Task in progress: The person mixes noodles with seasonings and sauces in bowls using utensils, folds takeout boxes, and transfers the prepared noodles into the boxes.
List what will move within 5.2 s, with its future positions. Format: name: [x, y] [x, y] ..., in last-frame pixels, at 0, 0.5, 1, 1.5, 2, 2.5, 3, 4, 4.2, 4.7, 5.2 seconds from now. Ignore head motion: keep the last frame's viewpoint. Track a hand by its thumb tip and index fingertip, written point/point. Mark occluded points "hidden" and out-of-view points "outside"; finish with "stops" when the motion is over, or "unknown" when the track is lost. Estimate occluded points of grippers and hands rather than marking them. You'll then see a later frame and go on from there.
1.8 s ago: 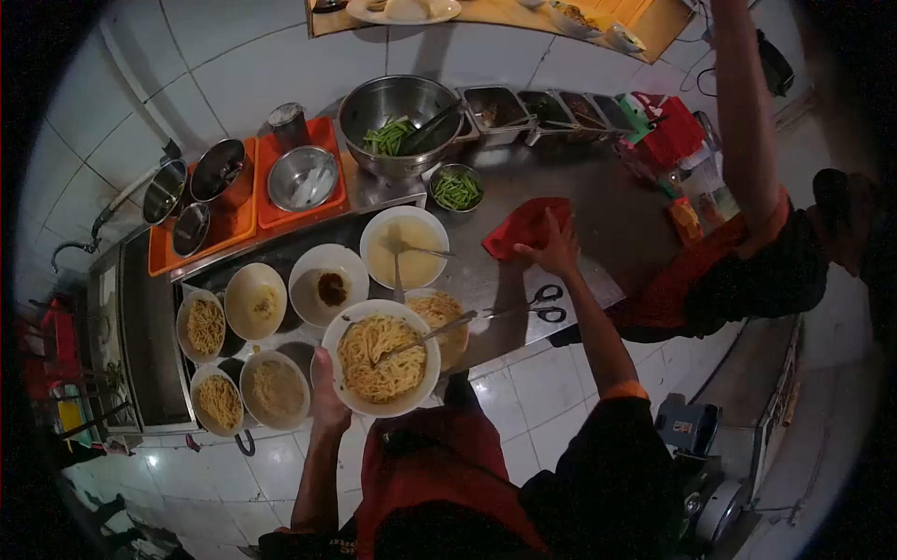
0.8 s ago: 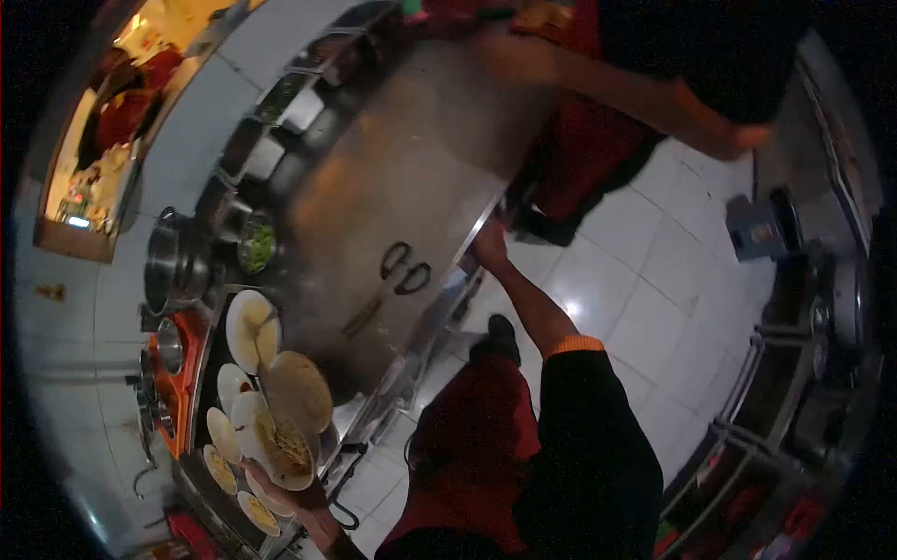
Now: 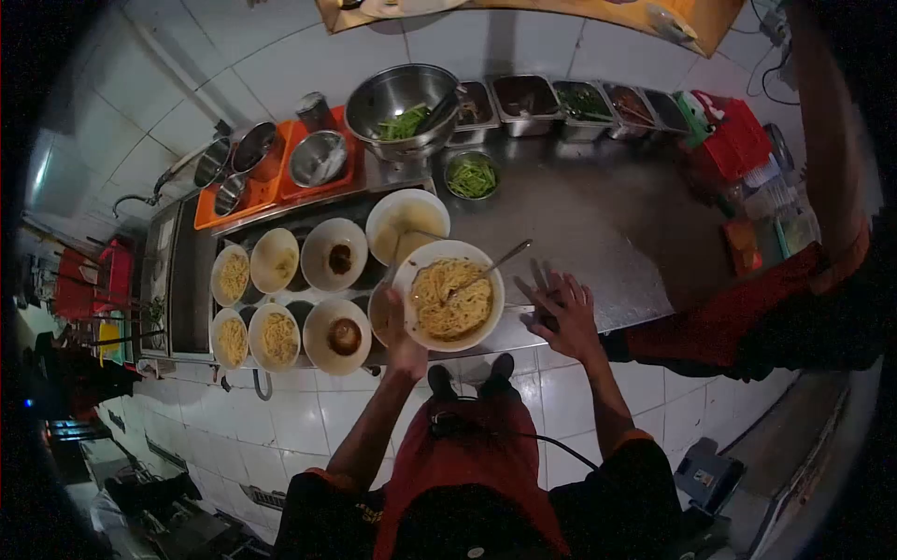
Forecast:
white mixing bowl with seasoning flecks: [448, 295] [438, 288] [507, 279] [488, 262] [484, 279] [494, 290] [490, 309] [494, 311] [497, 312] [492, 300] [492, 292]
metal fork: [489, 269] [489, 269] [533, 248] [542, 259] [557, 272] [544, 288] [567, 289] [542, 293] [529, 308] [537, 275] [548, 277]
left hand: [393, 303]/[405, 279] [380, 292]/[408, 275] [451, 274]/[483, 267] [444, 263]/[464, 250] [428, 275]/[449, 261] [436, 285]/[459, 272] [437, 291]/[467, 281] [441, 294]/[466, 292] [445, 284]/[478, 289] [441, 278]/[468, 279] [438, 273]/[465, 274]
right hand: [542, 322]/[546, 288] [508, 286]/[520, 261] [535, 243]/[537, 241] [548, 251]/[539, 263] [579, 261]/[565, 265] [560, 272]/[553, 279] [574, 276]/[569, 291] [569, 277]/[556, 288] [521, 310]/[523, 310] [540, 274]/[541, 278] [569, 263]/[555, 275]

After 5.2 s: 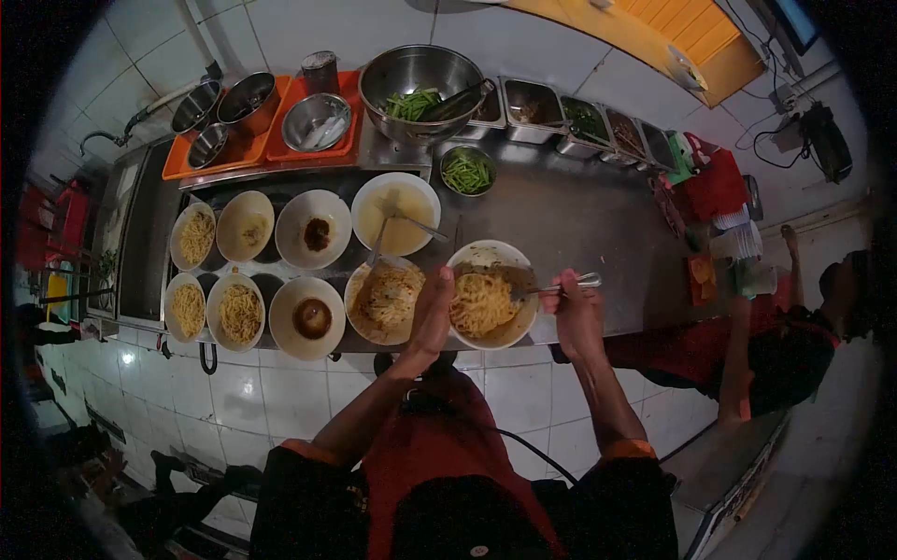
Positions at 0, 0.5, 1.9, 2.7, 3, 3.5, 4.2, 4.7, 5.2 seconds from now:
white mixing bowl with seasoning flecks: [488, 294] [486, 302] [493, 307] [503, 282] [499, 236] [493, 230] hidden hidden hidden
metal fork: [549, 288] [564, 288] [538, 293] [555, 269] [533, 224] [535, 221] hidden hidden hidden
left hand: [439, 268]/[459, 271] [435, 271]/[458, 273] [444, 285]/[459, 282] [458, 272]/[473, 270] [470, 236]/[472, 238] [468, 256]/[454, 256] [172, 545]/[149, 534] outside outside
right hand: [567, 278]/[551, 287] [577, 284]/[562, 290] [553, 278]/[539, 290] [570, 257]/[556, 266] [534, 223]/[531, 227] [536, 222]/[536, 228] [164, 480]/[168, 470] unknown

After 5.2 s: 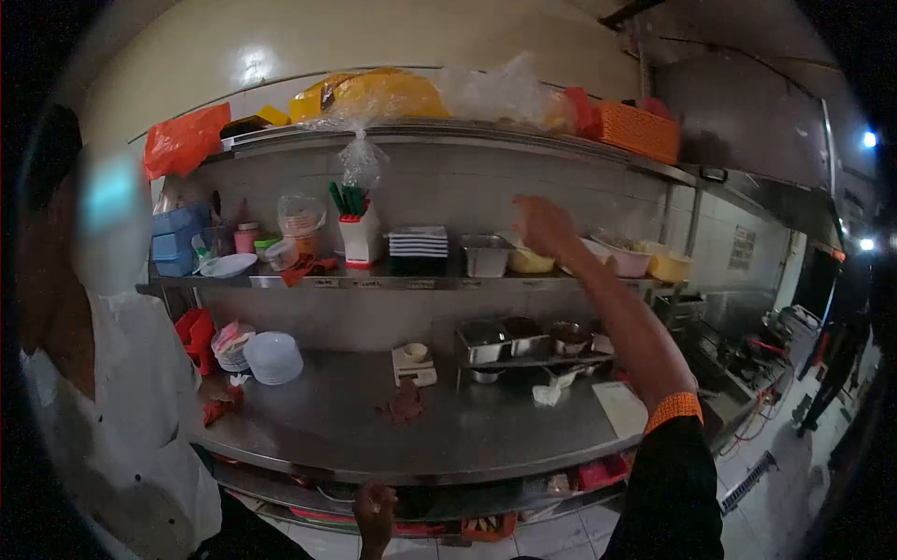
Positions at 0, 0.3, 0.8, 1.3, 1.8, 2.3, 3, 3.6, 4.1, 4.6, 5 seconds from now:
large clear plastic bag: [502, 97] [502, 97] [508, 83] [502, 102] [502, 102] [531, 110] [504, 111] [504, 111] hidden hidden hidden
yellow takeout box: hidden hidden hidden [538, 123] [551, 124] [545, 131] [467, 254] [174, 387] [125, 388] [96, 437] hidden
yellow takeout box: [255, 123] [255, 123] [255, 123] [255, 123] [255, 123] [255, 123] [255, 123] [255, 123] [247, 112] [125, 137] [61, 396]
left hand: [385, 490]/[378, 481] [368, 456]/[358, 451] [420, 378]/[416, 367] [511, 234]/[510, 211] [523, 187]/[527, 161] [511, 142]/[502, 110] [434, 255]/[431, 243] [159, 384]/[159, 372] [101, 412]/[97, 408] [84, 467]/[80, 455] unknown
right hand: [521, 221]/[521, 197] [528, 129]/[531, 104] [592, 68]/[583, 70] [556, 132]/[549, 118] [557, 103]/[554, 89] [587, 128]/[596, 113] [460, 208]/[454, 213] [276, 105]/[277, 93] [277, 99]/[280, 81] [137, 165]/[139, 156] [52, 354]/[48, 356]

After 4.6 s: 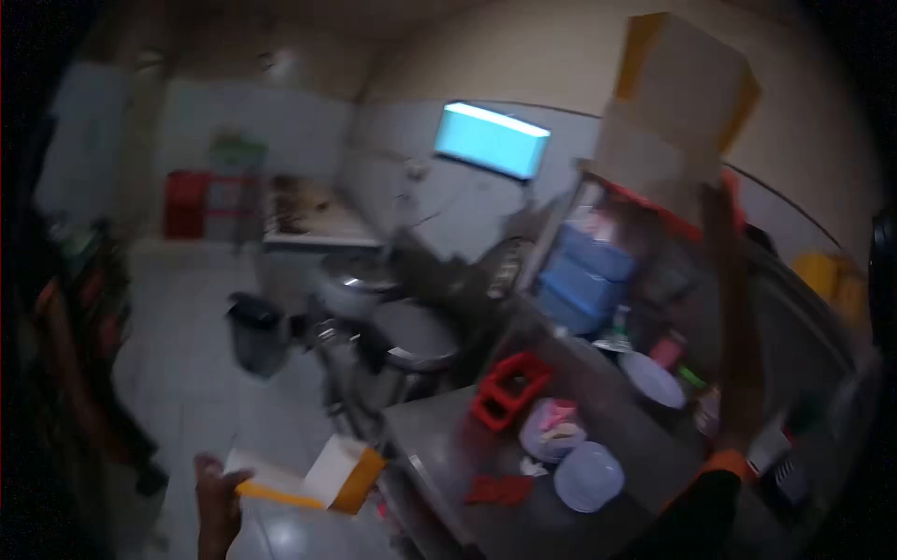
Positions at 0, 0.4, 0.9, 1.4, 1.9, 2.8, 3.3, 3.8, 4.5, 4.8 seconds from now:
yellow takeout box: [308, 476] [181, 441] hidden hidden hidden hidden hidden hidden hidden hidden
yellow takeout box: [673, 119] [262, 312] [91, 466] hidden hidden hidden hidden hidden hidden hidden
left hand: [238, 489]/[244, 474] [149, 464]/[153, 451] unknown
right hand: [684, 185]/[679, 169] [295, 274]/[283, 264] [97, 424]/[90, 424] unknown

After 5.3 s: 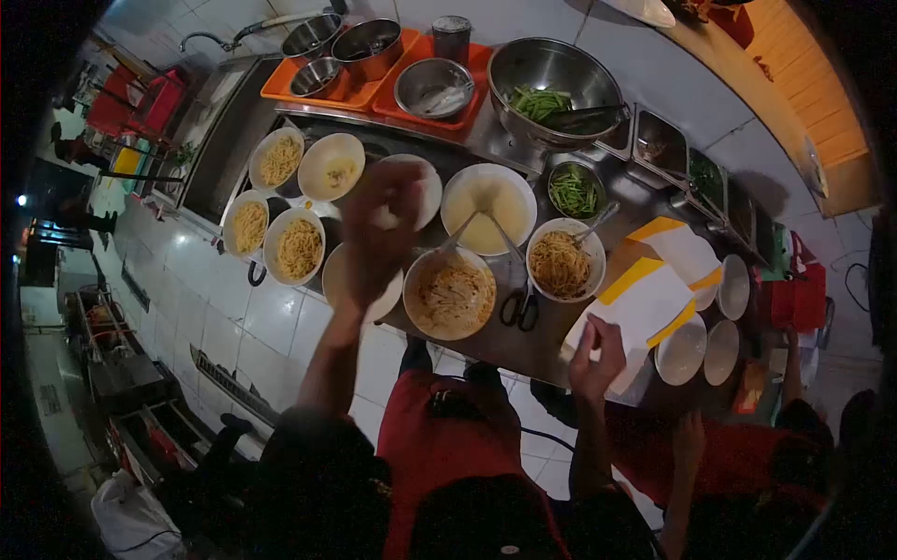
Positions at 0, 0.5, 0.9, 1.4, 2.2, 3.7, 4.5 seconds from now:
white mixing bowl with seasoning flecks: [565, 260] [565, 260] [570, 269] [717, 325] [721, 338] [398, 271] [574, 253]
metal fork: [594, 224] [587, 228] [601, 251] [725, 352] [698, 357] [598, 335] [590, 318]
left hand: [416, 189]/[418, 172] [552, 309]/[554, 317] [544, 290]/[535, 291] [689, 313]/[692, 307] [701, 320]/[719, 301] [374, 302]/[385, 296] [563, 276]/[561, 279]
right hand: [589, 325]/[592, 316] [594, 220]/[593, 208] [612, 267]/[613, 263] [730, 370]/[729, 357] [692, 384]/[699, 368] [602, 371]/[595, 368] [590, 353]/[587, 350]

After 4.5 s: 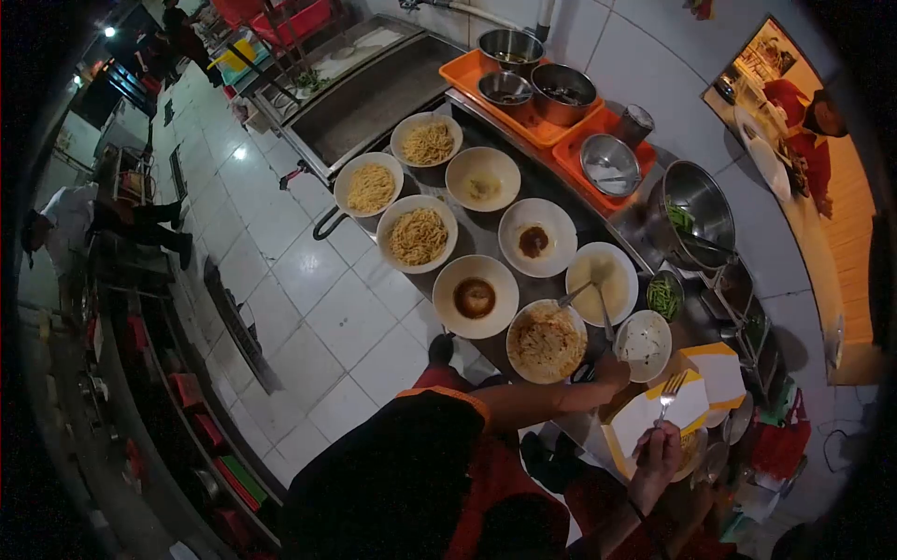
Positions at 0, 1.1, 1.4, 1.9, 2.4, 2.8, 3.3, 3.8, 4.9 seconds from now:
metal fork: [667, 403] [637, 369] [631, 363] stops
white bowl of plain noodles: [418, 234] [423, 239] [415, 231] [467, 250] [682, 368] [783, 384] [756, 390] [780, 379] [791, 384]
metal fork: [604, 308] [628, 304] [511, 224] [514, 261] [721, 414] [789, 410] [733, 427] [769, 402] [756, 433]
left hand: [626, 361]/[620, 363] [396, 248]/[403, 246] [384, 234]/[393, 228] [423, 222]/[446, 237] [694, 305]/[685, 323] [807, 371]/[796, 362] [764, 389]/[775, 377] [789, 375]/[799, 358] [780, 373]/[806, 361]
right hand: [661, 429]/[657, 426] [643, 313]/[644, 308] [534, 243]/[529, 230] [519, 279]/[512, 257] [718, 456]/[733, 432] [790, 427]/[793, 419] [729, 436]/[732, 433] [763, 441]/[769, 432] [759, 449]/[759, 444]

